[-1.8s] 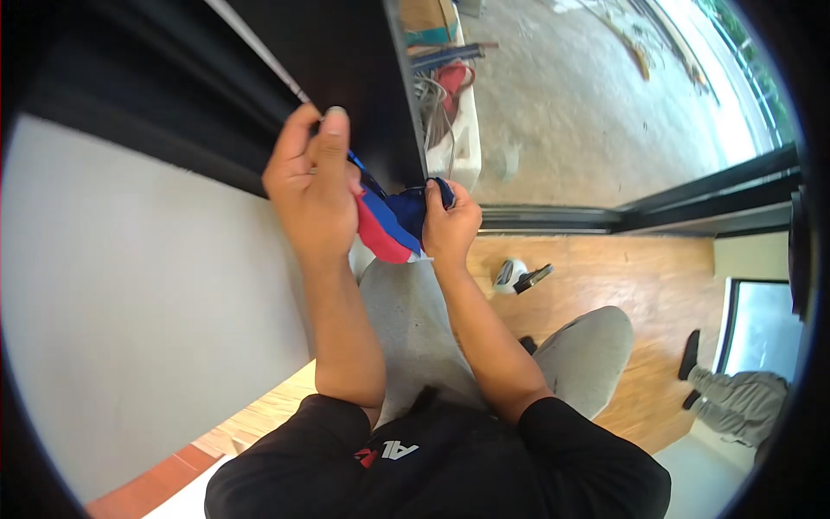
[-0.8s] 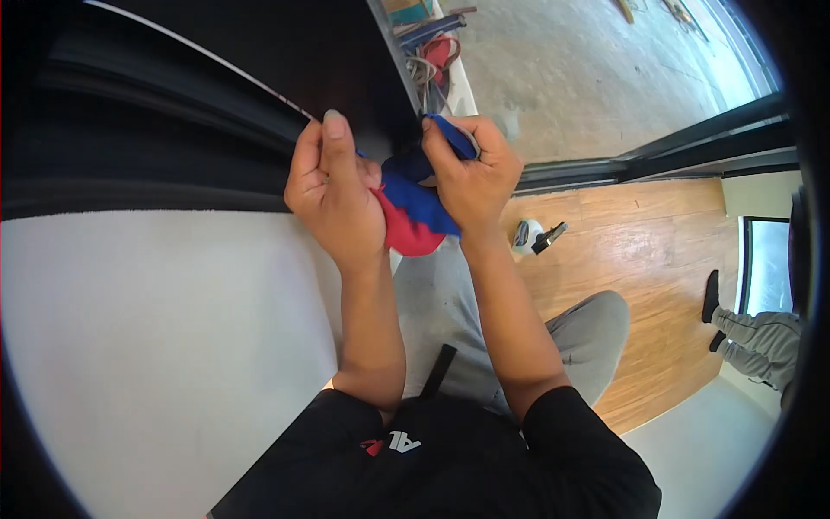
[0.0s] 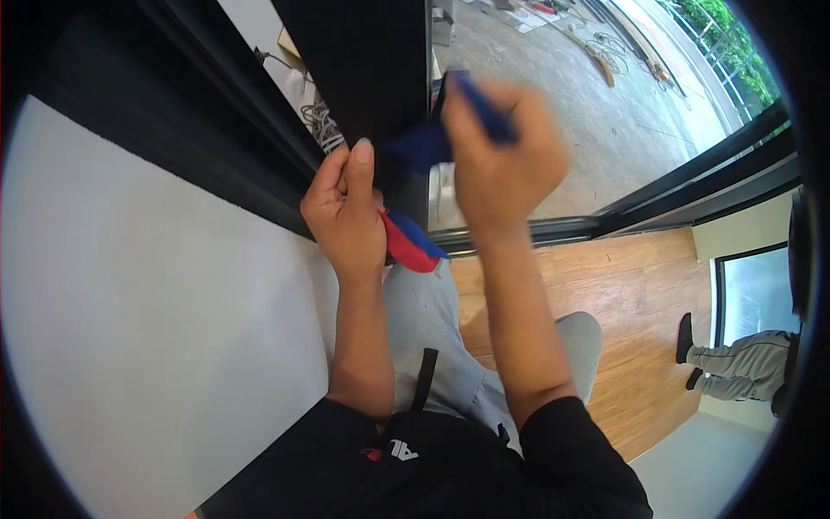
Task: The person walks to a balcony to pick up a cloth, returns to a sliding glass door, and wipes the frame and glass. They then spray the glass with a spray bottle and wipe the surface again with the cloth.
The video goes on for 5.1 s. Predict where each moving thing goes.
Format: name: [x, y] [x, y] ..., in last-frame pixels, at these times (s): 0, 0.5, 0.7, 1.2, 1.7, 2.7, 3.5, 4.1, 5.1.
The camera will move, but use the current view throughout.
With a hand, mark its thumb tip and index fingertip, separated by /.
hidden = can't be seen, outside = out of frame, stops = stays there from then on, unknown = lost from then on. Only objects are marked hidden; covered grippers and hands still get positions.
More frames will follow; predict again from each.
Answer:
navy and gray cloth: [438, 130] [427, 181] [425, 144] [430, 117] [431, 168] [441, 151] [424, 142] [420, 143] [431, 183]
right hand: [448, 118]/[465, 114] [439, 147]/[450, 158] [437, 110]/[453, 117] [455, 73]/[474, 86] [450, 106]/[463, 120] [470, 88]/[478, 98] [444, 80]/[460, 90] [441, 77]/[462, 82] [439, 160]/[430, 138]

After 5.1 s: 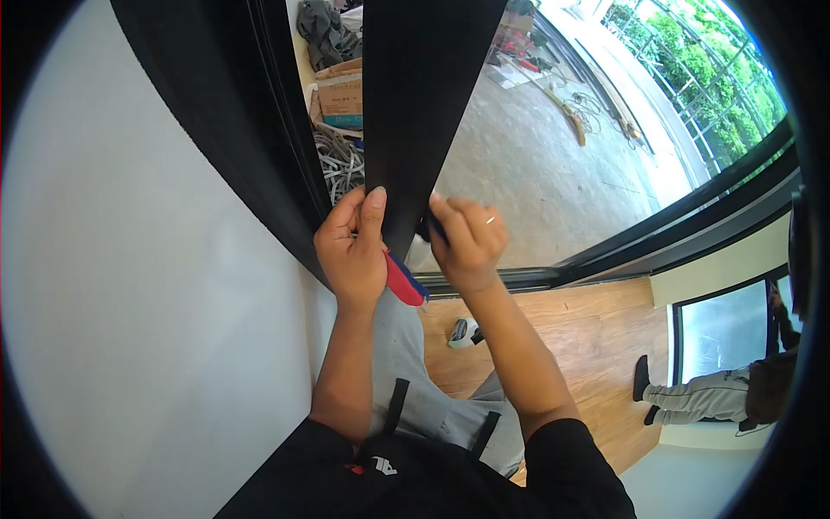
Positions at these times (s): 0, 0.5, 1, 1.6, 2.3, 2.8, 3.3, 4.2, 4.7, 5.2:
red and blue cloth: [405, 280] [392, 254] [383, 230] [392, 255] [387, 263] [387, 261] [417, 348] [471, 365] [482, 369] [493, 334]
navy and gray cloth: [431, 228] [413, 218] [528, 137] [689, 36] [492, 57] hidden [579, 258] [522, 320] [539, 320] [559, 322]
white spray bottle with black trigger: [466, 333] [466, 333] [466, 333] [466, 333] [466, 333] [466, 333] [466, 333] [483, 341] [504, 353] [529, 348]
left hand: [378, 192]/[376, 192] [370, 177]/[371, 181] [357, 157]/[360, 164] [366, 164]/[367, 169] [355, 175]/[359, 182] [360, 171]/[361, 175] [467, 341]/[465, 308] [503, 349]/[500, 335] [517, 357]/[515, 344] [530, 357]/[539, 340]
right hand: [438, 210]/[436, 191] [428, 196]/[423, 190] [487, 62]/[487, 52] unknown

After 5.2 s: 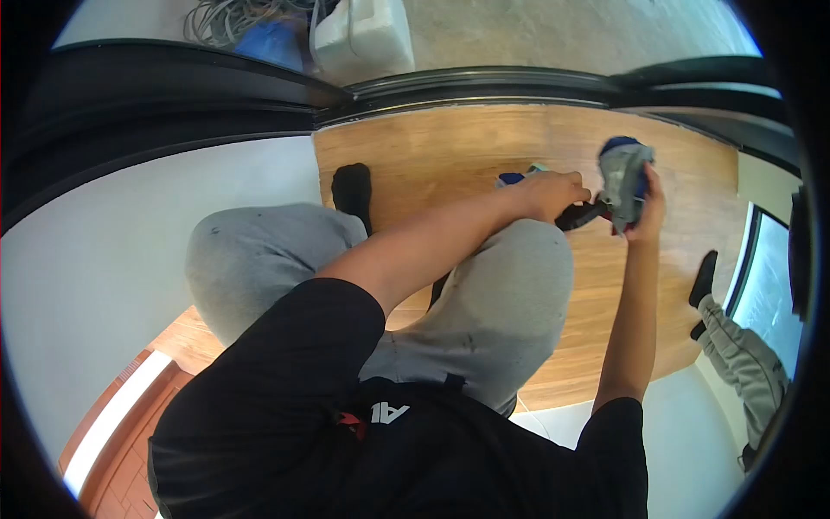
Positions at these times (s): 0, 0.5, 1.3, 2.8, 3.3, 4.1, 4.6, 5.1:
red and blue cloth: [511, 179] [383, 185] [134, 143] [137, 122] [135, 126] [127, 132] [125, 131] [135, 126]
navy and gray cloth: [624, 179] [688, 75] [430, 83] [495, 85] [506, 84] [520, 86] [513, 100] [521, 89]
white spray bottle with black trigger: [571, 210] [558, 197] stops
left hand: [568, 231]/[587, 204] [463, 135]/[467, 98] unknown
right hand: [654, 166]/[636, 153] [711, 100]/[700, 82] [447, 71]/[466, 80] [523, 80]/[527, 81] [527, 82]/[528, 85] [526, 82]/[533, 83] [536, 93]/[539, 91] [531, 87]/[538, 85]

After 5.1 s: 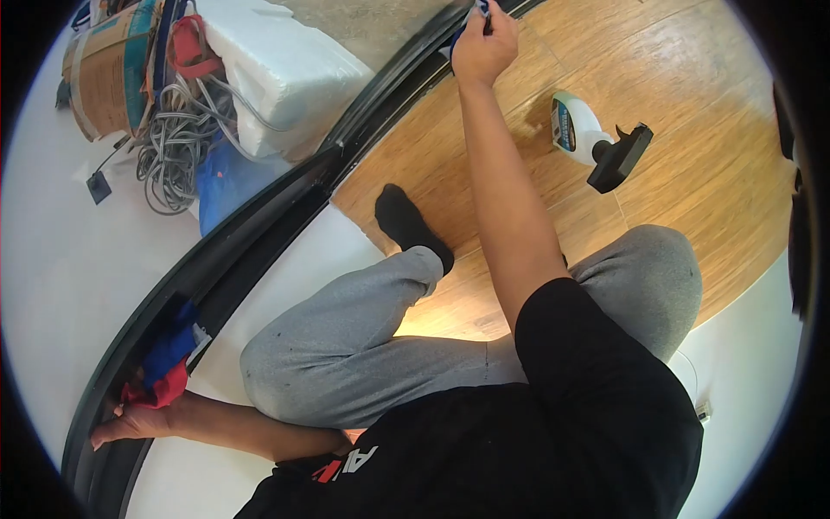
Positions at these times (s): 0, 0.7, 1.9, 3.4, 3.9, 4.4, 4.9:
navy and gray cloth: [464, 29] [438, 82] [422, 77] [420, 84] [397, 110] [417, 72] [472, 28]
left hand: [92, 438]/[119, 404] [96, 440]/[106, 398] [93, 441]/[85, 382] [95, 440]/[87, 385] [90, 441]/[107, 395] [91, 438]/[99, 394] [98, 438]/[106, 398]
right hand: [472, 18]/[477, 9] [433, 49]/[437, 44] [440, 41]/[449, 43] [432, 42]/[440, 44] [404, 80]/[408, 75] [418, 63]/[426, 59] outside

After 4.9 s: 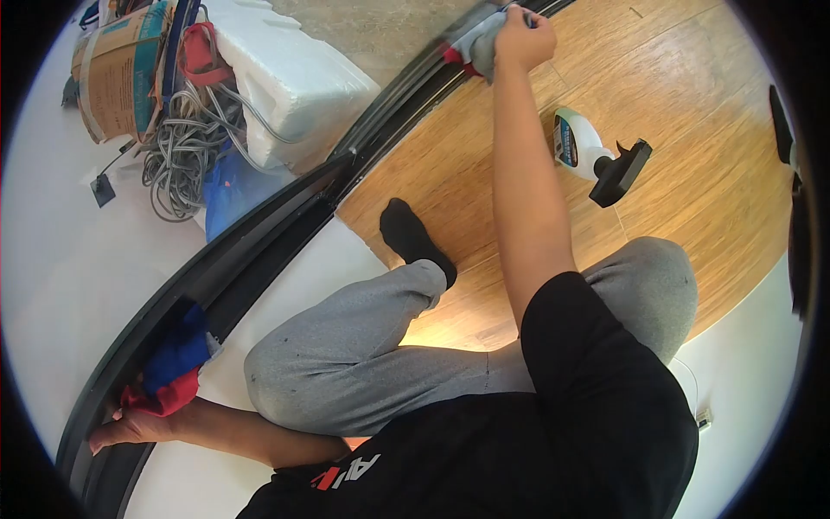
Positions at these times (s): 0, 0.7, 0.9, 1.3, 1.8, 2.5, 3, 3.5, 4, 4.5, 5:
navy and gray cloth: [479, 45] [507, 13] [437, 71] [521, 37] [471, 69] [494, 41] [477, 40] [484, 60] [477, 68] [472, 61] [493, 52]
left hand: [99, 441]/[107, 401] [95, 443]/[72, 387] [95, 444]/[72, 386] [98, 445]/[75, 402] [97, 443]/[78, 380] [96, 436]/[76, 384] [97, 442]/[78, 397] [98, 446]/[101, 398] [98, 441]/[94, 396] [96, 440]/[84, 393] [91, 435]/[74, 389]
right hand: [511, 9]/[515, 15] outside [485, 31]/[487, 41] [546, 23]/[548, 26] [493, 30]/[502, 23] [503, 16]/[509, 4] [473, 39]/[475, 34] [497, 21]/[500, 19] [492, 22]/[498, 19] [484, 35]/[487, 34] [507, 9]/[514, 14]

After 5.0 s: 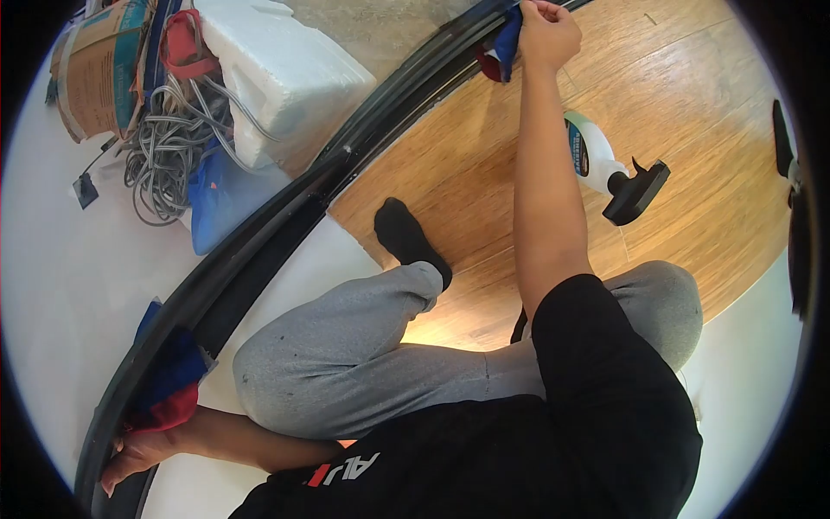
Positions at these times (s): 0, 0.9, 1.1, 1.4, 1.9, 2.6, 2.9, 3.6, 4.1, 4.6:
red and blue cloth: [169, 381] [168, 382] [167, 388] [169, 380] [175, 379] [191, 403] [185, 401] [175, 384] stops
navy and gray cloth: [502, 49] [479, 39] [537, 6] [506, 19] [500, 26] [485, 25] [517, 13] [487, 33] [479, 33] [471, 34]
left hand: [100, 476]/[73, 423] [102, 491]/[67, 425] [105, 495]/[69, 429] [104, 478]/[80, 418] [113, 464]/[99, 399] [124, 443]/[118, 466] [126, 443]/[111, 463] [122, 439]/[113, 455] stops
right hand: [521, 6]/[527, 11] [517, 7]/[518, 15] outside outside outside/[535, 1] [498, 15]/[501, 15] outside [510, 9]/[514, 6] stops

